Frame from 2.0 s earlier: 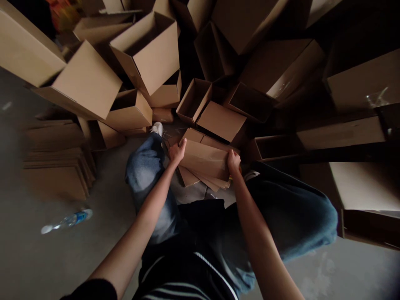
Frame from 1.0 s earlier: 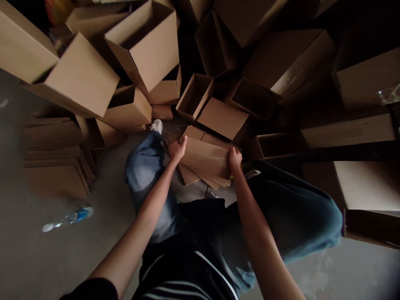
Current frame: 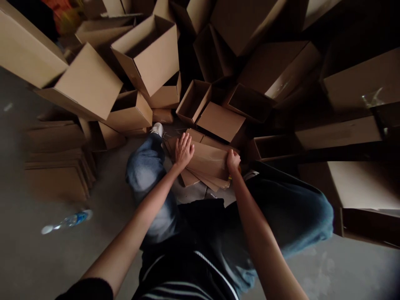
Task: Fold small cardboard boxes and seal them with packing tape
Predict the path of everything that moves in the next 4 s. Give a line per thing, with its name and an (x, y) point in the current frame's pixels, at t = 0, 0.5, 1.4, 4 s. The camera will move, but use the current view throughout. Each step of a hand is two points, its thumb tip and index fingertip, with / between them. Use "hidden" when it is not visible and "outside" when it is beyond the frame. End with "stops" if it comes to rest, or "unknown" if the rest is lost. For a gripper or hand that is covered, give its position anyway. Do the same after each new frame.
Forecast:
small brown cardboard box: (206, 161) (205, 157) (205, 157) (200, 174)
left hand: (192, 145)/(192, 136) (197, 150)/(195, 138) (198, 150)/(198, 141) (172, 140)/(173, 145)
right hand: (231, 150)/(226, 152) (215, 151)/(216, 142) (214, 148)/(214, 151) (214, 160)/(212, 162)

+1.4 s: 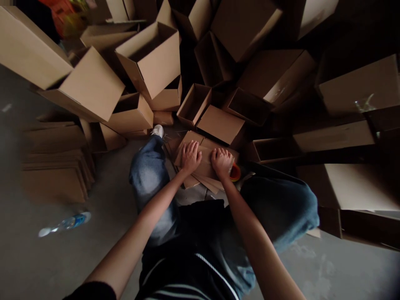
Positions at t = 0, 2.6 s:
small brown cardboard box: (206, 159) (201, 175)
left hand: (200, 152)/(199, 143) (173, 142)/(174, 147)
right hand: (215, 150)/(215, 153) (216, 162)/(214, 163)

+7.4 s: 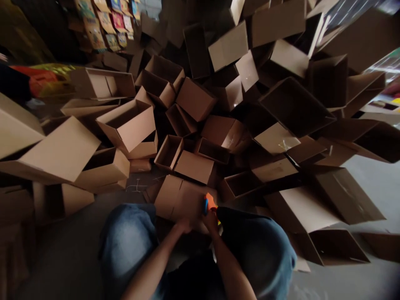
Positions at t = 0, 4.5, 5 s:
orange and blue tape dispenser: (211, 206) (215, 217) (215, 217)
right hand: (204, 214)/(207, 213) (204, 223)/(207, 219) (208, 228)/(209, 220)

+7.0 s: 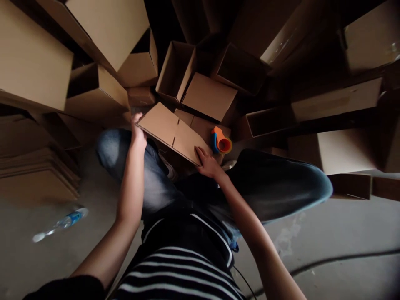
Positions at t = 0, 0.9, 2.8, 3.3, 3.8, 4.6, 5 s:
small brown cardboard box: (175, 137) (187, 143) (189, 149) (189, 148) (195, 149) (197, 146) (192, 153)
left hand: (138, 107)/(145, 113) (174, 118)/(164, 112) (178, 125)/(166, 115) (178, 126)/(167, 116) (174, 133)/(170, 117) (173, 124)/(170, 125) (172, 133)/(161, 135)
right hand: (196, 165)/(195, 146) (209, 157)/(200, 146) (202, 148)/(200, 144) (204, 147)/(207, 139) (212, 138)/(214, 143) (210, 129)/(211, 129) (199, 137)/(199, 135)

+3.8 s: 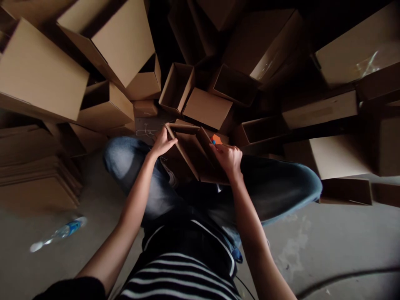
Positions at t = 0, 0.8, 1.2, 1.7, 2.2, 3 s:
small brown cardboard box: (195, 154) (197, 152) (192, 159) (192, 160) (194, 154) (189, 148)
left hand: (176, 140)/(172, 125) (175, 132)/(172, 133) (174, 140)/(164, 142) (170, 139)/(159, 143) (169, 136)/(159, 143) (161, 131)/(152, 141)
right hand: (211, 144)/(213, 149) (208, 136)/(209, 137) (198, 144)/(199, 142) (221, 142)/(227, 134) (227, 140)/(233, 138) (214, 147)/(222, 134)

